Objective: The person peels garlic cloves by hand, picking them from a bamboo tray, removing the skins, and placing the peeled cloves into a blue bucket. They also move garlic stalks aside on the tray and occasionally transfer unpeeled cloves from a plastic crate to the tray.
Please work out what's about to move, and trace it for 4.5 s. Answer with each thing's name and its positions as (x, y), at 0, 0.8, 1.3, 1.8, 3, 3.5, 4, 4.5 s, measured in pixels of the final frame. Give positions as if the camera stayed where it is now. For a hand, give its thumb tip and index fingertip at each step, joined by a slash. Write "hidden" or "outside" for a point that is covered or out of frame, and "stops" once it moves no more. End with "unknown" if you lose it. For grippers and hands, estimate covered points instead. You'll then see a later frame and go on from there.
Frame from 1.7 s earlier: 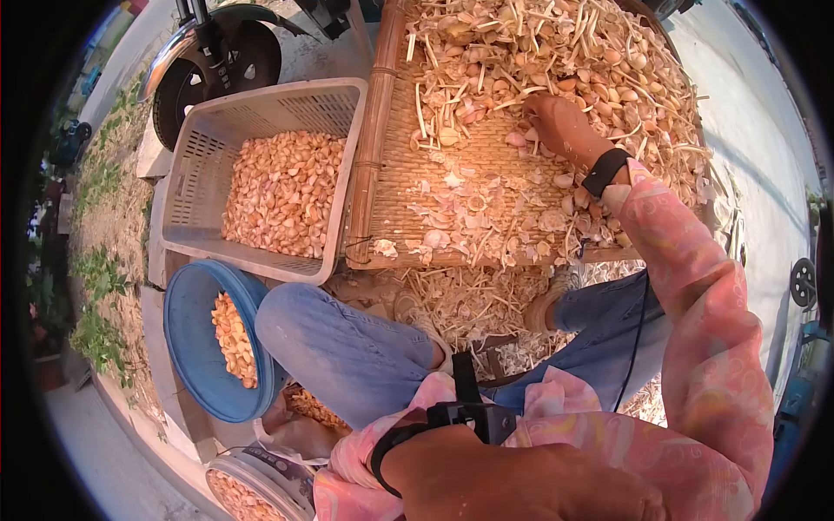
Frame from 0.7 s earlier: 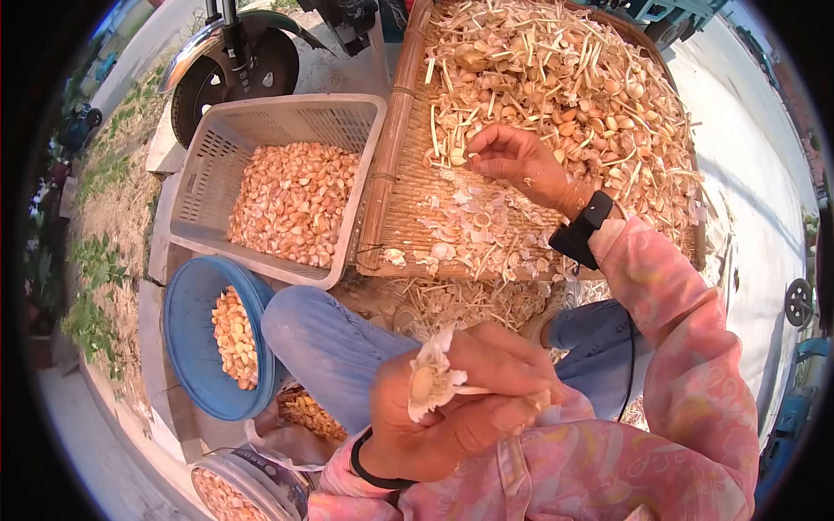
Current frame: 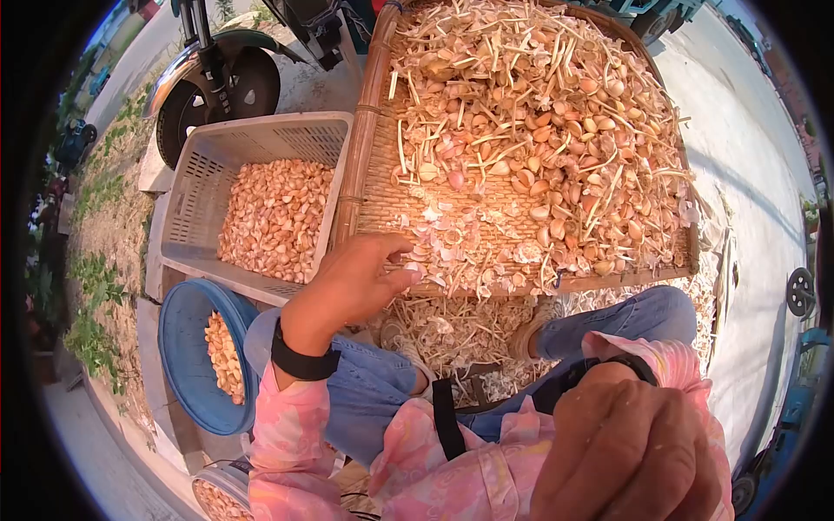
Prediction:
pinkish garlic clove: (456, 178) (456, 203) (313, 214) (454, 247) (444, 286) (444, 254) (429, 261) (439, 276)
left hand: (410, 272)/(403, 250) (450, 198)/(462, 180) (309, 221)/(314, 193) (441, 259)/(448, 235) (431, 275)/(428, 273) (431, 260)/(445, 246) (419, 272)/(418, 252) (429, 272)/(429, 258)
right hand: outside outside outside (474, 248)/(458, 246) (456, 282)/(447, 281) (457, 258)/(456, 247) (451, 273)/(445, 261) (453, 271)/(449, 262)

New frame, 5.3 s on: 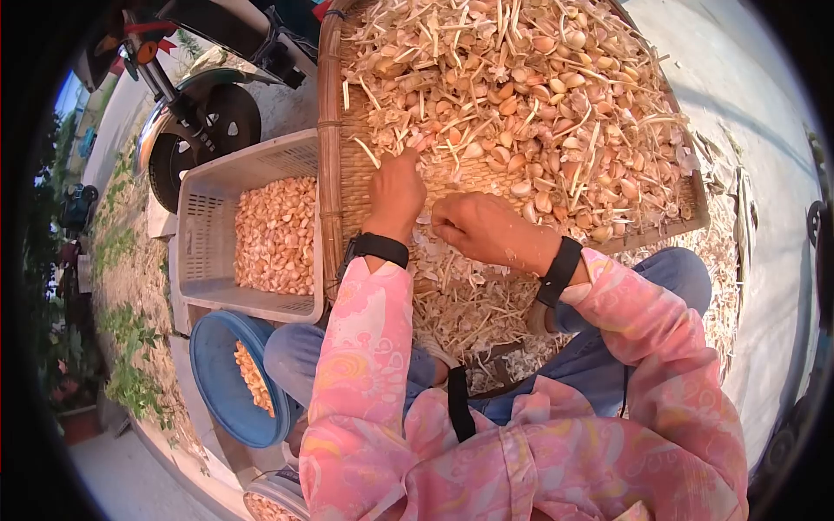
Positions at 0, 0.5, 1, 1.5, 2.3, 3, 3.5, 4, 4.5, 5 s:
pale yellow garlic clove: (414, 200) (426, 215) (360, 279) hidden hidden hidden hidden hidden hidden hidden
small pink garlic clove: hidden hidden hidden hidden (417, 215) (291, 179) hidden hidden hidden hidden
left hand: (412, 172)/(411, 158) (438, 217)/(434, 201) (368, 279)/(356, 267) (247, 385)/(245, 384) (421, 213)/(420, 204) (417, 260)/(424, 251) (323, 296)/(345, 293) (242, 378)/(236, 371) (238, 369)/(231, 362) (390, 294)/(386, 295)
right hand: (444, 229)/(446, 221) (437, 212)/(450, 204) (438, 215)/(462, 224) (417, 162)/(410, 149) (428, 235)/(436, 212) (346, 166)/(345, 169) (427, 182)/(412, 167) (397, 223)/(397, 208) (418, 245)/(415, 240) (424, 315)/(425, 303)

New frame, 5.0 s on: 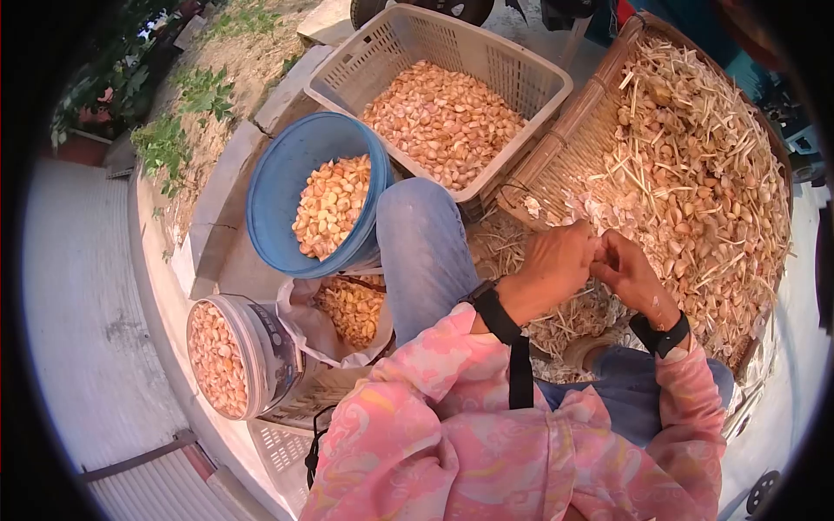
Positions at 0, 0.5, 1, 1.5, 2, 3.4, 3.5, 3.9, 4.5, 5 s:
slender pale garlic clove: hidden hidden hidden hidden hidden hidden hidden hidden (623, 175) (632, 218)
left hand: (590, 234)/(579, 232) (478, 88)/(472, 77) (611, 190)/(613, 177) (645, 235)/(654, 219) (715, 484)/(718, 487) (608, 200)/(616, 208) (604, 197)/(614, 205) (529, 116)/(533, 113) (626, 180)/(628, 169) (637, 219)/(634, 207)
right hand: (589, 270)/(599, 262) (587, 292)/(586, 291) (643, 234)/(644, 221) (642, 194)/(638, 167) (629, 192)/(630, 184) (637, 219)/(634, 215) (644, 207)/(634, 207) (637, 214)/(634, 206) (672, 201)/(668, 202) (655, 207)/(645, 213)

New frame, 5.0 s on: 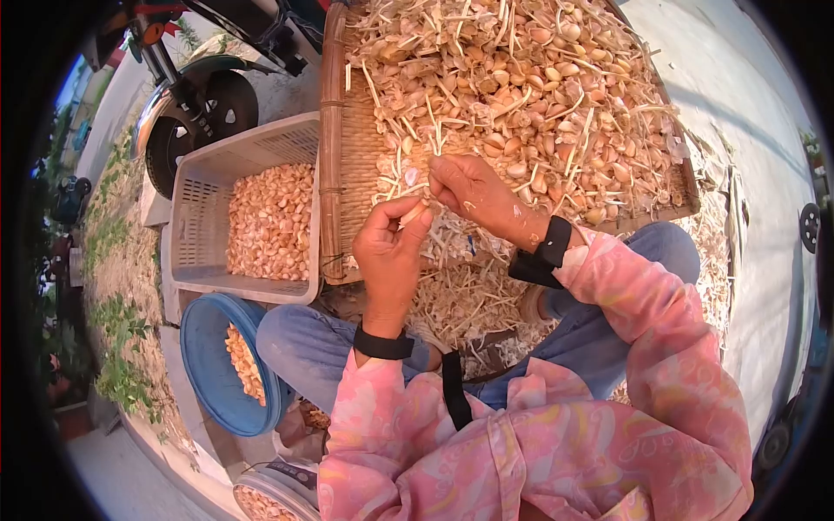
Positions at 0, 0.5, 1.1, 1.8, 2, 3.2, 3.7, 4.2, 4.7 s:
pale papery garlic clove: hidden hidden hidden (430, 167) (446, 168) (379, 223) hidden hidden hidden
left hand: (417, 213)/(407, 203) (445, 161)/(450, 150) (356, 189)/(355, 175) (434, 170)/(429, 163) (441, 178)/(438, 164) (371, 222)/(380, 210) (220, 355)/(222, 353) (402, 185)/(413, 182) (289, 247)/(318, 238)
right hand: (430, 180)/(433, 190) (448, 248)/(448, 238) (460, 158)/(462, 157) (464, 161)/(463, 150) (444, 173)/(442, 161) (430, 189)/(423, 179) (410, 151)/(399, 142) (401, 202)/(395, 175) (402, 143)/(392, 119)

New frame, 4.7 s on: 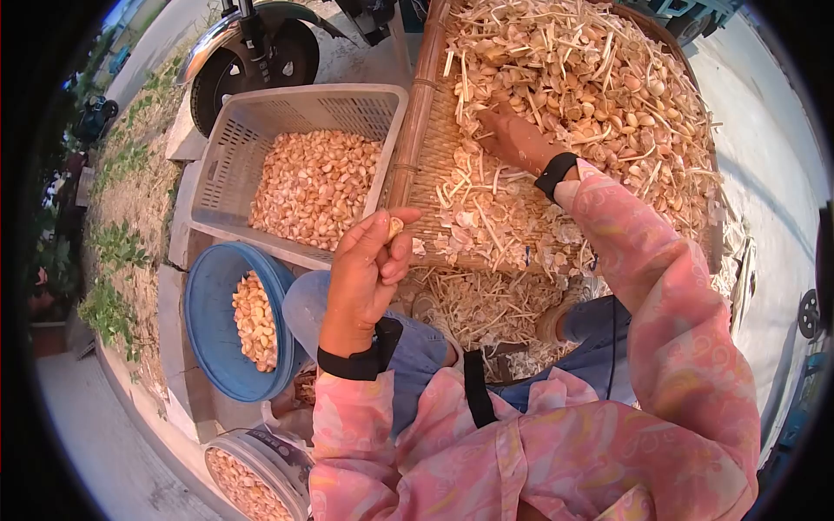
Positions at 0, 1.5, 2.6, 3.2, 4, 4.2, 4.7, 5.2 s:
left hand: (378, 214)/(408, 212) (487, 197)/(492, 184) (262, 310)/(254, 305) (506, 201)/(497, 185) (314, 403)/(313, 405) (317, 403)/(312, 409) (493, 237)/(486, 219) (507, 235)/(503, 235)
right hand: (487, 142)/(482, 117) (527, 199)/(523, 185) (522, 197)/(528, 192) (513, 179)/(509, 189) (468, 190)/(463, 179) (467, 194)/(461, 180) (498, 238)/(503, 222) (511, 255)/(515, 241)

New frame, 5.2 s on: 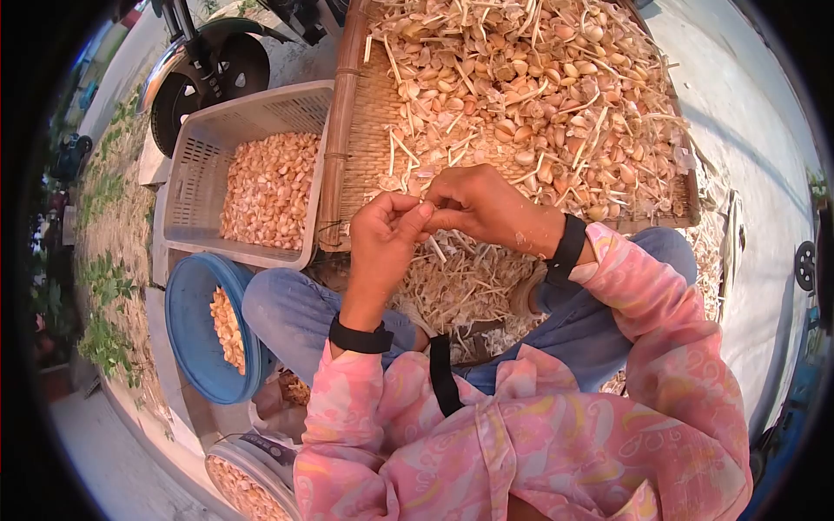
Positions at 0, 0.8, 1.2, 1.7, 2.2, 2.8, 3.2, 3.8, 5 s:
tan garlic clove: (425, 204) (412, 205) (388, 205) hidden hidden hidden hidden hidden hidden
left hand: (425, 203)/(424, 205) (404, 198)/(420, 204) (373, 195)/(389, 191) (384, 210)/(409, 205) (310, 169)/(318, 165) (392, 191)/(407, 184) (281, 149)/(280, 135) (404, 142)/(400, 137) (372, 165)/(401, 151)
right hand: (430, 223)/(435, 208) (417, 213)/(438, 210) (433, 196)/(444, 198) (397, 229)/(394, 210) (388, 139)/(398, 139) (441, 181)/(438, 183) (432, 119)/(428, 110) (439, 138)/(435, 121) (405, 183)/(401, 171)

